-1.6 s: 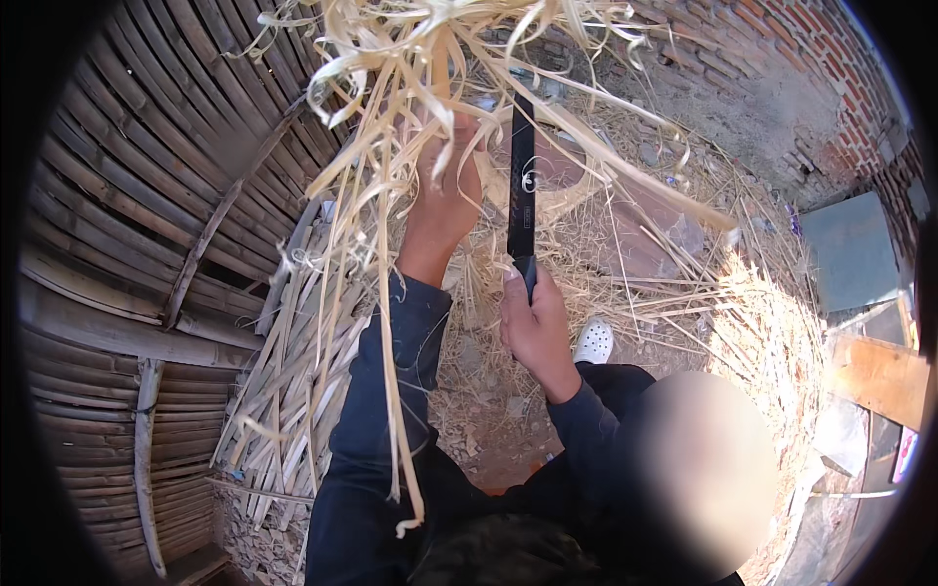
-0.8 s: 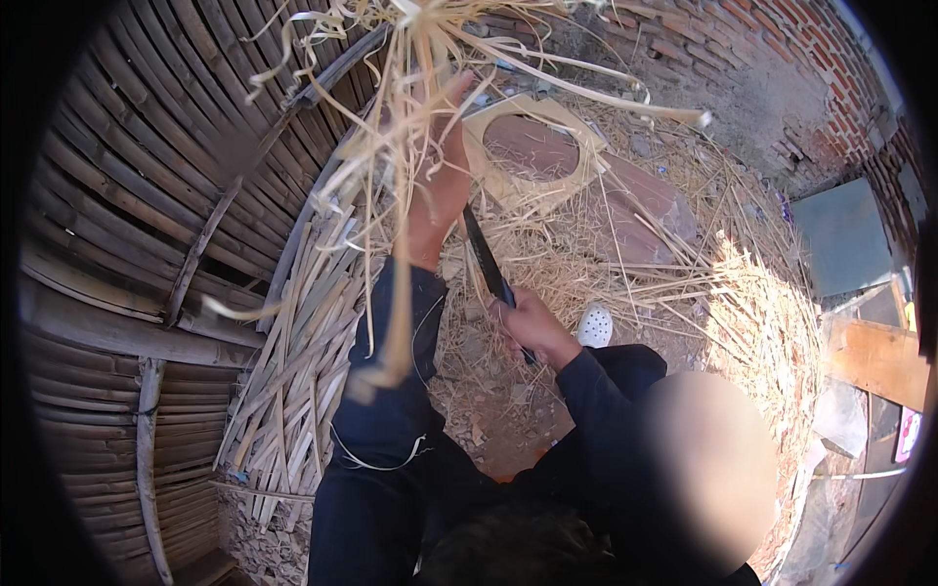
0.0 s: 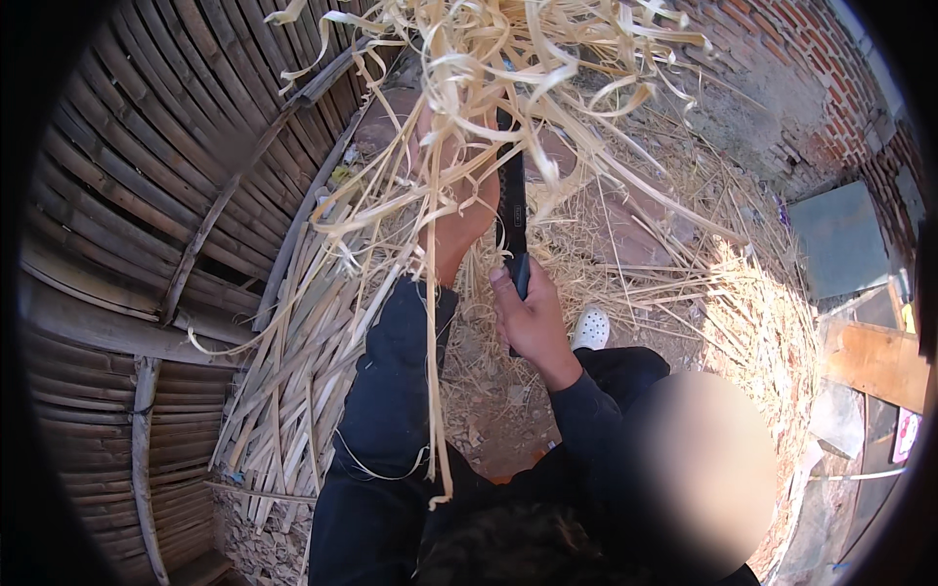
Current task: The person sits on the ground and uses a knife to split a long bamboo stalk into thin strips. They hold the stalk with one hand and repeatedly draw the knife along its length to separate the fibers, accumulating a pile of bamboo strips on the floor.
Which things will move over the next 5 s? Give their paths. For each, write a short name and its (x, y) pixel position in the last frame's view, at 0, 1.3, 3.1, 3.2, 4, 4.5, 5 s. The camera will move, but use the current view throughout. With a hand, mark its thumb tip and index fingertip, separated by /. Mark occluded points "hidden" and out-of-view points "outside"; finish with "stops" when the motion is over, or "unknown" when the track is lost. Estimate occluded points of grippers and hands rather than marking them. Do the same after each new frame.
black kitchen knife: (513, 220) (478, 284) (478, 303) (479, 301) (461, 287) (484, 322) (465, 281)
bamboo stalk with curly shavings: (462, 110) (450, 119) (458, 191) (471, 196) (463, 183) (480, 177) (439, 166)
left hand: (487, 148)/(465, 120) (446, 99)/(441, 117) (423, 6)/(443, 85) (435, 15)/(453, 91) (444, 16)/(449, 91) (442, 11)/(438, 91) (415, 20)/(410, 93)
right hand: (496, 273)/(501, 280) (489, 296)/(495, 296) (494, 336)/(487, 350) (495, 336)/(488, 350) (472, 329)/(475, 348) (468, 330)/(476, 333) (469, 303)/(473, 313)

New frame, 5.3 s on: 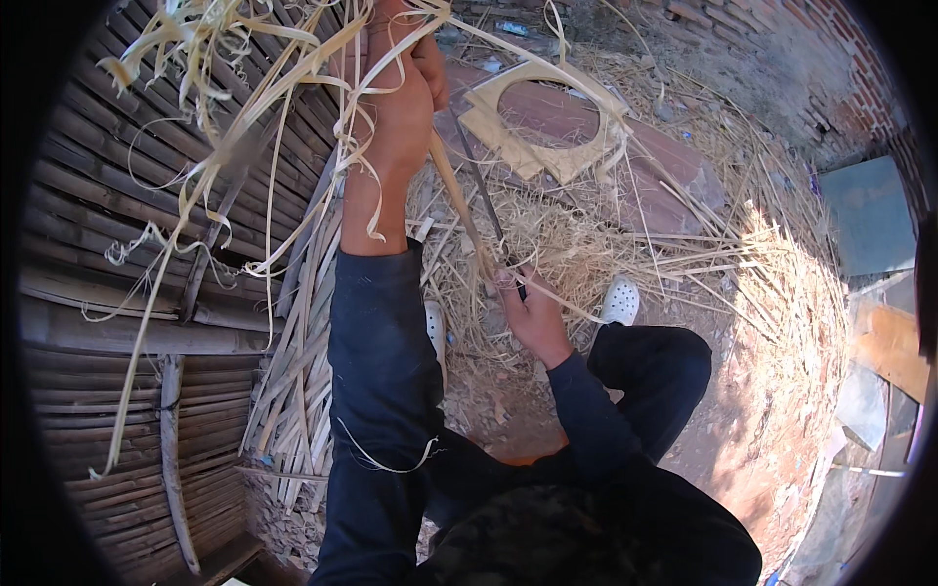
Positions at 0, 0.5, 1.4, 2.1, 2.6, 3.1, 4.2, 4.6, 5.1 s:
black kitchen knife: (490, 212) (542, 199) (520, 266) (522, 332) (512, 274) (552, 189) (561, 248) (537, 241) (513, 324)
bamboo stalk with curly shavings: (437, 146) (443, 165) (433, 174) (466, 189) (362, 144) (411, 158) (393, 171) (405, 187) (405, 185)
left hand: outside/(400, 66) outside/(406, 60) outside/(396, 40) (435, 17)/(459, 49) outside/(253, 56) outside/(348, 70) outside/(313, 39) (280, 6)/(330, 57) (275, 16)/(329, 59)
right hand: (502, 277)/(510, 280) (536, 271)/(542, 277) (513, 314)/(517, 323) (509, 353)/(517, 344) (505, 324)/(508, 329) (541, 267)/(546, 267) (537, 300)/(536, 309) (522, 303)/(524, 307) (514, 351)/(523, 356)

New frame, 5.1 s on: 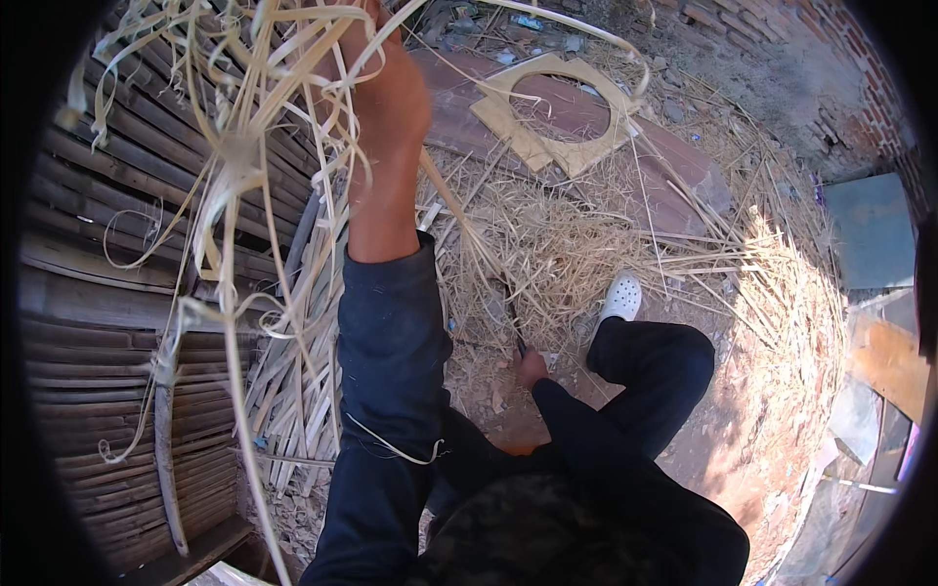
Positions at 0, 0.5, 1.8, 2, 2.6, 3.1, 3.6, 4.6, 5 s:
black kitchen knife: (513, 315) (545, 321) (522, 260) (530, 242) (522, 288) (556, 229) (512, 285) (558, 196) (548, 250)
bamboo stalk with curly shavings: (425, 158) (412, 177) (466, 152) (487, 163) (517, 187) (544, 221) (519, 195) (500, 183) (513, 203)
left hand: outside/(357, 32) outside/(362, 22) outside/(457, 14) outside/(474, 24) outside/(532, 60) outside/(577, 61) outside/(540, 43) outside/(496, 39) outside/(519, 57)
right hand: (513, 342)/(522, 347) (535, 345)/(525, 363) (553, 303)/(540, 342) (549, 313)/(542, 337) (517, 319)/(527, 324) (560, 303)/(552, 321) (524, 312)/(530, 316) (544, 308)/(546, 312) (567, 283)/(559, 316)

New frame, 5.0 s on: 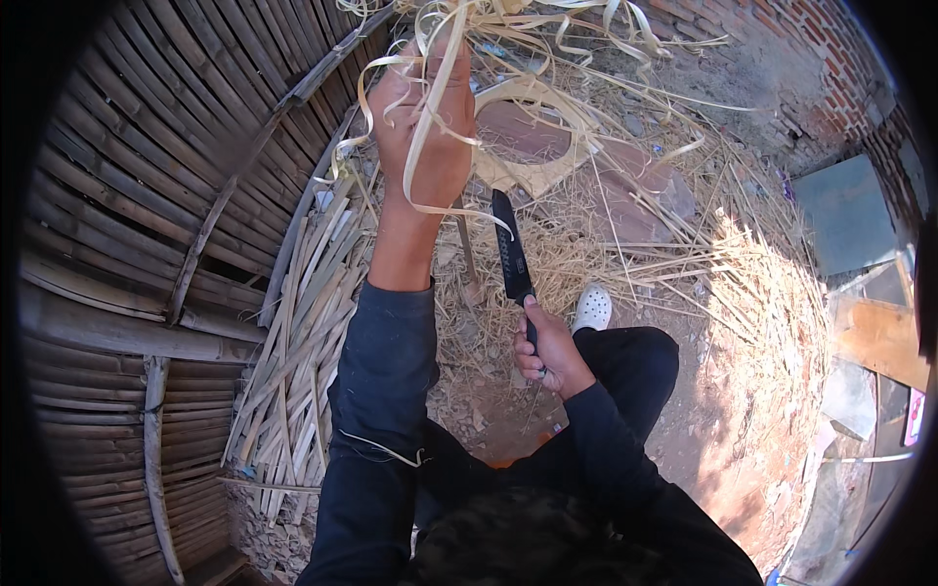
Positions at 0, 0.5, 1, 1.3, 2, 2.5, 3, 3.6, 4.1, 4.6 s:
black kitchen knife: (513, 264) (486, 280) (523, 218) (497, 318) (465, 276) (471, 243) (486, 248) (490, 259) (521, 223) (560, 211)
bamboo stalk with curly shavings: (460, 212) (459, 224) (470, 207) (466, 202) (431, 168) (459, 166) (472, 178) (473, 216) (477, 224) (469, 226)
left hand: (451, 38)/(462, 88) (490, 61)/(492, 92) (451, 33)/(461, 89) (439, 27)/(449, 83) (349, 56)/(381, 89) (407, 40)/(433, 93) (445, 43)/(452, 111) (448, 48)/(478, 106) (473, 42)/(502, 92) (463, 42)/(470, 86)
right hand: (533, 293)/(527, 326) (513, 302)/(510, 327) (530, 309)/(527, 326) (506, 353)/(517, 357) (477, 328)/(478, 339) (476, 311)/(477, 318) (494, 317)/(491, 338) (499, 317)/(497, 324) (526, 286)/(517, 312) (512, 320)/(516, 326)

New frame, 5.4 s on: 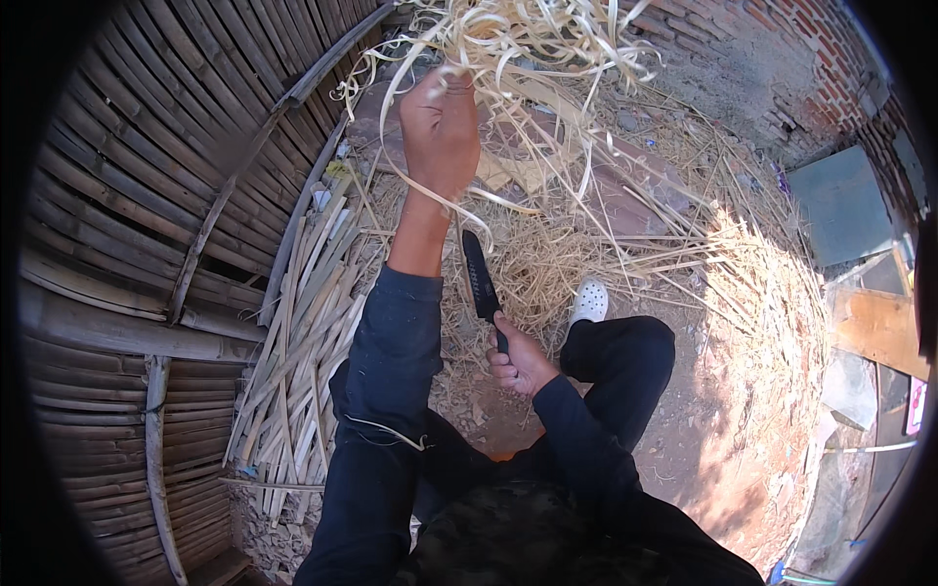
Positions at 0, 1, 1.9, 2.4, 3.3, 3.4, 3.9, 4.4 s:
black kitchen knife: (482, 286) (495, 241) (450, 279) (456, 269) (432, 240) (467, 267) (450, 251) (479, 247)
bamboo stalk with curly shavings: (456, 212) (448, 195) (434, 170) (424, 163) (423, 157) (421, 162) (438, 169) (453, 167)
left hand: (471, 67)/(490, 79) (422, 62)/(446, 64) (336, 49)/(366, 94) (323, 59)/(352, 99) (306, 63)/(360, 75) (303, 66)/(352, 77) (359, 54)/(377, 108) (388, 68)/(396, 110)
right hand: (502, 315)/(501, 334) (503, 312)/(506, 318) (454, 310)/(456, 323) (457, 310)/(462, 320) (443, 294)/(445, 310) (451, 287)/(454, 300) (458, 289)/(460, 301) (483, 285)/(484, 302)

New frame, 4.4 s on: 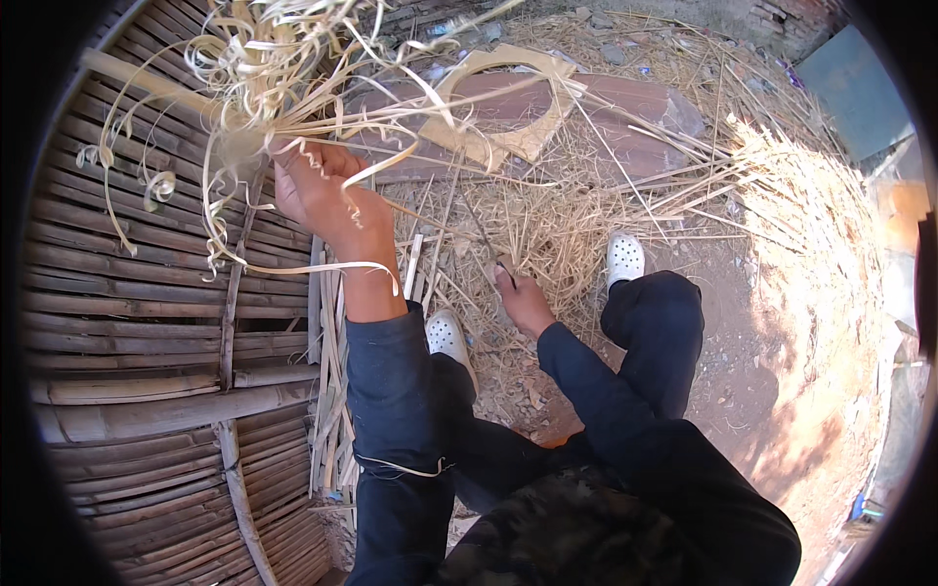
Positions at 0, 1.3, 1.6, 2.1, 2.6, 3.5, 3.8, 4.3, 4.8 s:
black kitchen knife: (487, 242) (472, 265) (488, 286) (513, 291) (505, 290) (485, 267) (504, 259) (515, 283) (499, 295)
bamboo stalk with curly shavings: (388, 204) (382, 215) (372, 215) (371, 207) (388, 227) (383, 257) (379, 227) (375, 211) (392, 232)
left hand: (284, 141)/(310, 174) (245, 163)/(280, 146) (243, 156)/(291, 157) (220, 117)/(294, 153) (222, 141)/(305, 142) (273, 94)/(332, 120) (252, 115)/(305, 136) (279, 115)/(317, 138) (266, 123)/(325, 141)
right hand: (500, 279)/(507, 295) (490, 309)/(499, 313) (493, 308)/(504, 316) (521, 311)/(529, 321) (511, 308)/(520, 320) (498, 301)/(508, 306) (519, 289)/(525, 317) (513, 297)/(522, 313) (506, 320)/(517, 327)

